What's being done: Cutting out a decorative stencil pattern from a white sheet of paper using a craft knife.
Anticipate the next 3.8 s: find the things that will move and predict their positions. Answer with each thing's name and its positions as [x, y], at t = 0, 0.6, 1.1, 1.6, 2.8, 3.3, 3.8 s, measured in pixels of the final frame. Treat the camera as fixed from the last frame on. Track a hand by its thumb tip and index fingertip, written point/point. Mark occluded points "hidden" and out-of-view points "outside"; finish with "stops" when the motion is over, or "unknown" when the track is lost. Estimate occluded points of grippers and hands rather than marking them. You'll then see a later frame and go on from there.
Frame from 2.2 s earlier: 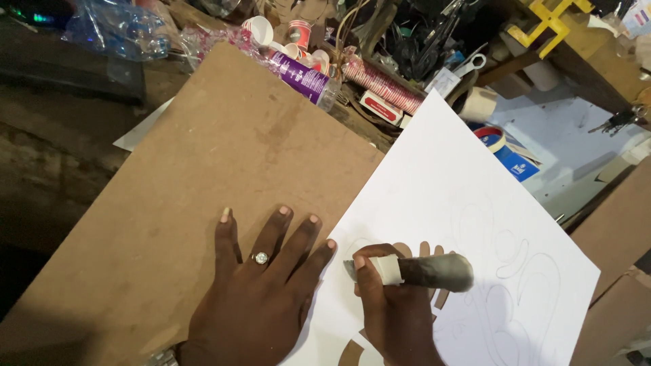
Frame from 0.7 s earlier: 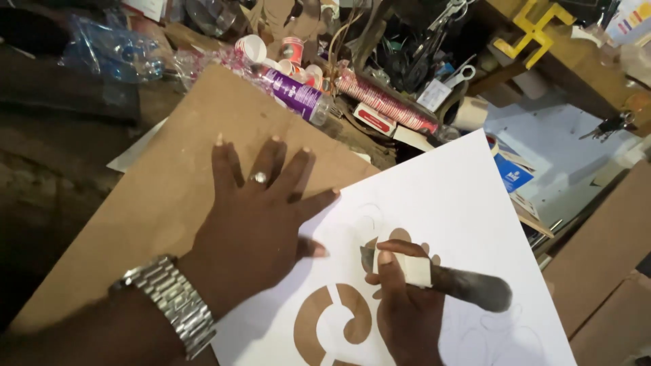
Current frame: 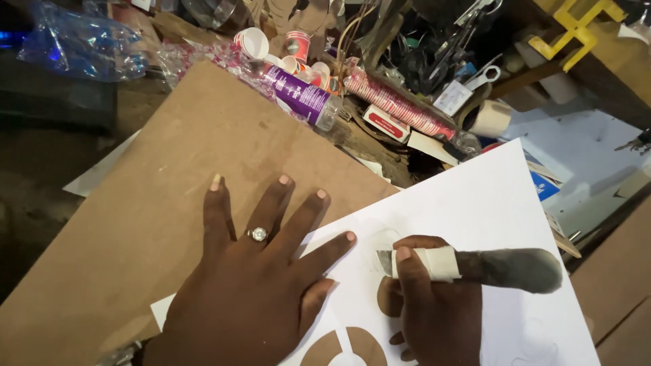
craft knife with white taped grip: [466, 266] [469, 276] [466, 268] [464, 271] [460, 278] [461, 277] [455, 267]
right hand: [400, 244]/[396, 250] [404, 251]/[397, 255] [402, 244]/[397, 252] [400, 248]/[395, 256] [395, 271]/[391, 272] [397, 278]/[394, 276] [390, 259]/[385, 259]

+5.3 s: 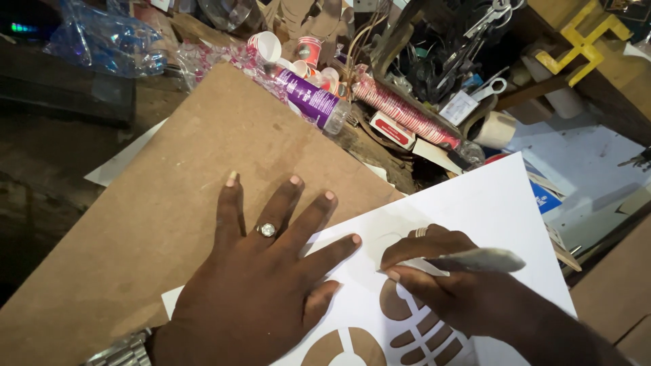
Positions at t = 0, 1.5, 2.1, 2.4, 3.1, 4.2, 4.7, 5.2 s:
craft knife with white taped grip: [453, 263] [473, 275] [495, 287] [503, 291] [505, 291] [487, 305] [452, 316] [442, 325]
white stencil paper sheet: [448, 283] [449, 280] [457, 269] [462, 270] [463, 268] [469, 277] [483, 294] [481, 289]
small curved white paper cutout: [380, 242] [378, 243] [402, 239] [406, 240] hidden hidden hidden hidden
left hand: [336, 288]/[351, 238] [345, 286]/[352, 236] [373, 251]/[379, 244] [374, 245]/[382, 241] [412, 255]/[384, 264] [319, 333]/[336, 260] [331, 352]/[324, 321] [329, 363]/[326, 318]
right hand: [399, 273]/[390, 264] [410, 269]/[403, 263] [438, 264]/[430, 255] [445, 266]/[438, 257] [451, 270]/[443, 259] [431, 265]/[428, 257] [401, 329]/[396, 320] [385, 323]/[383, 321]

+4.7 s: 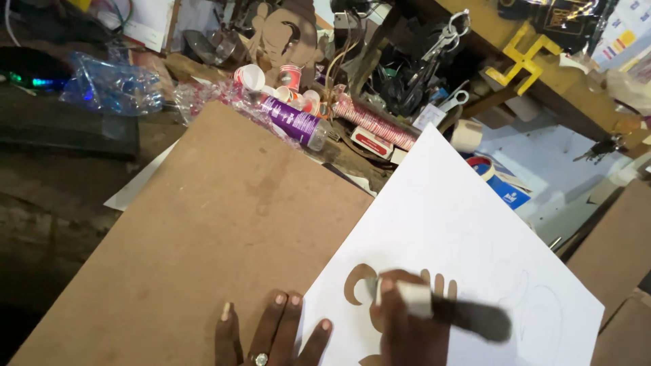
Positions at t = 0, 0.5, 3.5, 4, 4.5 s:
craft knife with white taped grip: [435, 307] [424, 314] hidden hidden [411, 343]
white stencil paper sheet: [453, 280] [450, 275] [462, 289] [462, 289] [427, 278]
left hand: [327, 345]/[319, 317] [326, 354]/[320, 314] [337, 305]/[316, 260] [336, 301]/[323, 247] [320, 320]/[316, 260]
right hand: [392, 323]/[387, 317] [374, 317]/[374, 317] unknown

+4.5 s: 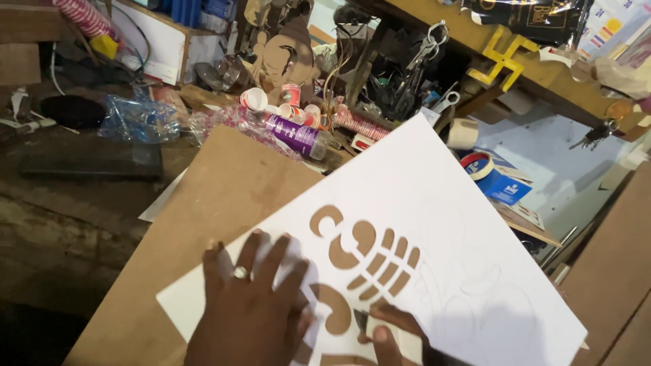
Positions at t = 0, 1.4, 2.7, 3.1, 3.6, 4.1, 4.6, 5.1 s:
craft knife with white taped grip: [409, 344] hidden [403, 299] [401, 298] [395, 287] [395, 290] [398, 299] [405, 311]
white stencil paper sheet: [407, 274] [342, 252] [274, 248] stops
left hand: [309, 318]/[303, 263] [317, 356]/[311, 287] [317, 347]/[306, 296] stops

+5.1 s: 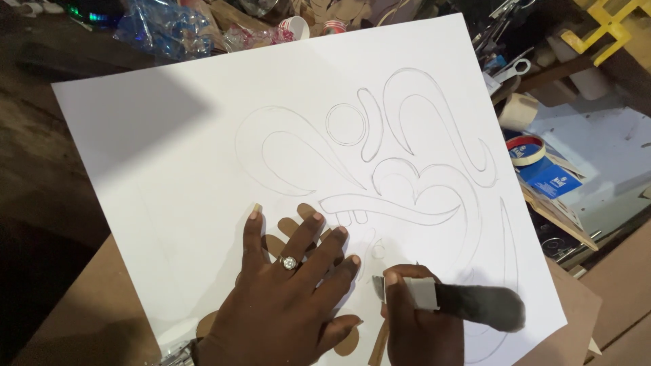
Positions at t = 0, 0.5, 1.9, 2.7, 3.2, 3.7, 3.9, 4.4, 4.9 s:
craft knife with white taped grip: [446, 298] [444, 309] [459, 282] [452, 292] [448, 303] [442, 314] [439, 317] [434, 329] [478, 293]
white stencil paper sheet: [315, 203] [314, 206] [313, 206] [312, 205] [313, 205] [312, 206] [310, 206] [312, 207] [313, 231]
left hand: [353, 325]/[348, 264] [352, 326]/[347, 266] [354, 320]/[345, 265] [354, 322]/[347, 264] [354, 325]/[347, 265] [355, 326]/[348, 266] [354, 324]/[346, 264] [353, 321]/[347, 266] [358, 334]/[347, 281]
right hand: [388, 273]/[387, 279] [390, 272]/[387, 284] [407, 258]/[399, 265] [399, 265]/[392, 274] [396, 273]/[390, 281] [394, 284]/[389, 288] [393, 281]/[389, 289] [392, 292]/[390, 296] [427, 269]/[425, 269]

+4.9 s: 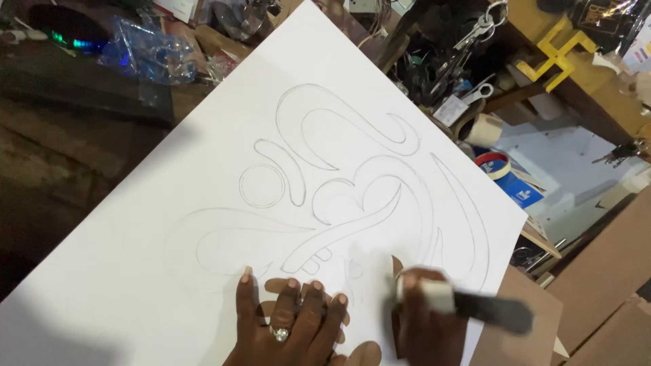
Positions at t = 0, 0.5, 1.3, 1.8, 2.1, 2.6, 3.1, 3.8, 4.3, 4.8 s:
craft knife with white taped grip: [460, 303] [433, 333] [428, 328] [408, 321] [415, 309] [433, 279] [432, 279] [431, 274] [424, 272] [422, 270]
white stencil paper sheet: [300, 249] [302, 249] [300, 246] [327, 241] [330, 235] stops
left hand: [347, 351]/[335, 298] [349, 353]/[336, 298] [348, 354]/[337, 294] [327, 310]/[349, 270] [337, 292]/[350, 251] [338, 293]/[349, 257] stops
right hand: [411, 281]/[410, 281] [386, 302]/[386, 303] [377, 329]/[374, 331] [439, 342]/[434, 339] unknown

